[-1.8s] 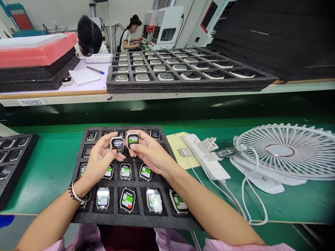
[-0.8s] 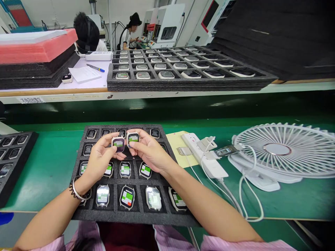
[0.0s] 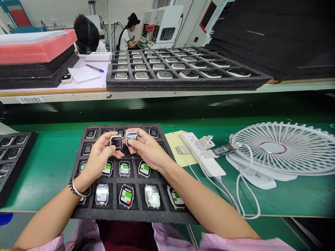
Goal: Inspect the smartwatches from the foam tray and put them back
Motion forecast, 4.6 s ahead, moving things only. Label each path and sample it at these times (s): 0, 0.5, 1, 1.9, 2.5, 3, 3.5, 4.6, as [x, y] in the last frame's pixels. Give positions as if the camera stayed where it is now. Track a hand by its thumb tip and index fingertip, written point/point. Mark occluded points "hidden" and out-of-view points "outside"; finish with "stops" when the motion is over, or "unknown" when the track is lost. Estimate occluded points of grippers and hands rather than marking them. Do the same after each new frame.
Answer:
white-cased smartwatch: [116, 142] [115, 140] [113, 131] hidden [113, 111] [112, 133] stops
white-cased smartwatch: [131, 139] [131, 138] [128, 129] hidden [136, 109] [126, 132] stops
left hand: [117, 146]/[117, 134] [117, 143]/[113, 129] [114, 134]/[113, 119] unknown
right hand: [127, 142]/[127, 132] [128, 144]/[127, 132] [132, 120]/[126, 118] unknown

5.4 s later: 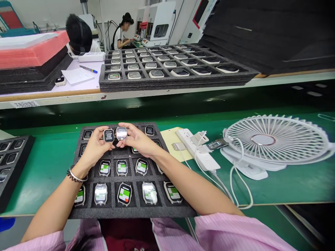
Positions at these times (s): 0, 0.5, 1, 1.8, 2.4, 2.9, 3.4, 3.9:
white-cased smartwatch: [109, 135] [101, 148] hidden hidden hidden hidden hidden hidden
white-cased smartwatch: [121, 133] [118, 146] [119, 147] stops
white-cased smartwatch: [135, 150] [136, 149] [137, 149] [129, 135] [103, 133] [111, 140] stops
white-cased smartwatch: [158, 144] [158, 144] [156, 146] [154, 141] [123, 128] [126, 134] stops
left hand: [114, 143]/[108, 129] [103, 153]/[103, 140] [132, 151]/[133, 143] [127, 141]/[128, 130] [110, 137]/[103, 123] [113, 136]/[112, 133] [114, 139]/[113, 133] [113, 139]/[112, 133]
right hand: [122, 142]/[119, 126] [118, 151]/[114, 137] [160, 145]/[154, 139] [152, 148]/[152, 138] [125, 135]/[123, 121] [123, 131]/[122, 129] [122, 135]/[123, 129] [123, 138]/[122, 128]

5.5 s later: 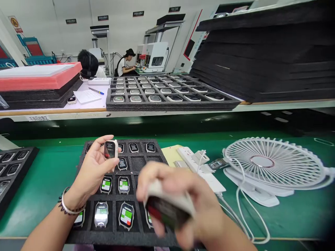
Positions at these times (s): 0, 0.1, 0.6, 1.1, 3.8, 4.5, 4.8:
white-cased smartwatch: [111, 149] [111, 147] [113, 148] [115, 149] [107, 149] [115, 154] [117, 157]
white-cased smartwatch: hidden [139, 140] [127, 147] [127, 147] [148, 142] [127, 153] [129, 155]
left hand: [122, 159]/[112, 138] [121, 152]/[111, 138] [112, 142]/[112, 141] [114, 145]/[114, 142] [105, 149]/[104, 139] [119, 161]/[114, 146] [118, 159]/[116, 148]

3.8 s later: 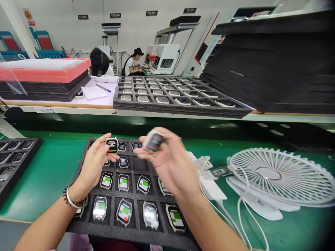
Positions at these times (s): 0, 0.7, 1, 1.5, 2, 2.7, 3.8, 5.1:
white-cased smartwatch: [111, 145] [119, 150] [120, 153] [119, 153] [119, 153] [118, 153] [132, 43] [117, 141]
white-cased smartwatch: [154, 141] [131, 151] [132, 153] [131, 153] [130, 154] [130, 153] [169, 42] [129, 141]
left hand: [110, 144]/[110, 134] [122, 158]/[118, 143] [121, 155]/[120, 145] [119, 157]/[120, 145] [119, 158]/[119, 145] [119, 158]/[117, 145] [155, 60]/[135, 9] [121, 144]/[118, 132]
right hand: [150, 138]/[141, 140] [131, 159]/[129, 145] [129, 155]/[129, 147] [130, 159]/[128, 146] [127, 157]/[127, 148] [126, 157]/[127, 147] [170, 60]/[163, 20] [130, 146]/[127, 134]

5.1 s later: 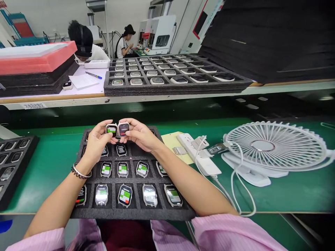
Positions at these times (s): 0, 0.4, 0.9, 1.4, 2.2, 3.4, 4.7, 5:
white-cased smartwatch: [111, 130] [112, 131] [114, 132] [111, 131] [112, 131] [143, 149] hidden [137, 151]
white-cased smartwatch: [124, 129] [124, 130] [124, 131] [125, 129] [125, 130] [154, 146] hidden hidden
white-cased smartwatch: hidden hidden hidden hidden hidden hidden [83, 155] [110, 132]
white-cased smartwatch: [106, 169] [106, 169] [106, 169] [106, 169] [106, 169] [106, 169] [106, 159] [131, 128]
left hand: [115, 133]/[112, 121] [118, 134]/[113, 123] [116, 134]/[113, 124] [112, 134]/[109, 125] [112, 131]/[111, 124] [138, 153]/[137, 136] [90, 162]/[85, 151] [118, 140]/[110, 126]
right hand: [124, 134]/[120, 123] [123, 134]/[120, 124] [124, 135]/[121, 125] [124, 136]/[123, 122] [122, 134]/[122, 124] [156, 153]/[150, 138] [109, 169]/[102, 157] [132, 138]/[129, 124]

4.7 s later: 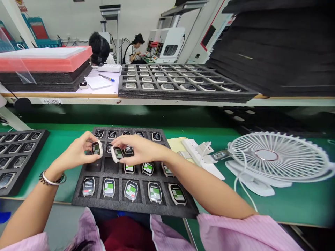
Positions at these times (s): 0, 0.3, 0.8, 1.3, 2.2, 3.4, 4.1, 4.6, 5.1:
white-cased smartwatch: [96, 149] [123, 129] [124, 138] [128, 141] [126, 140] [124, 129] [125, 135] stops
white-cased smartwatch: [117, 154] [144, 127] [140, 136] [140, 136] [138, 137] [197, 198] [138, 136] stops
left hand: [102, 156]/[98, 145] [131, 136]/[122, 124] [130, 140]/[124, 132] [129, 140]/[127, 134] [130, 140]/[126, 134] [134, 138]/[126, 113] [124, 131]/[123, 127] stops
right hand: [120, 163]/[114, 152] [145, 136]/[141, 123] [137, 141]/[137, 131] [137, 135]/[137, 132] [137, 139]/[136, 133] [228, 245]/[200, 174] [139, 129]/[134, 128] stops

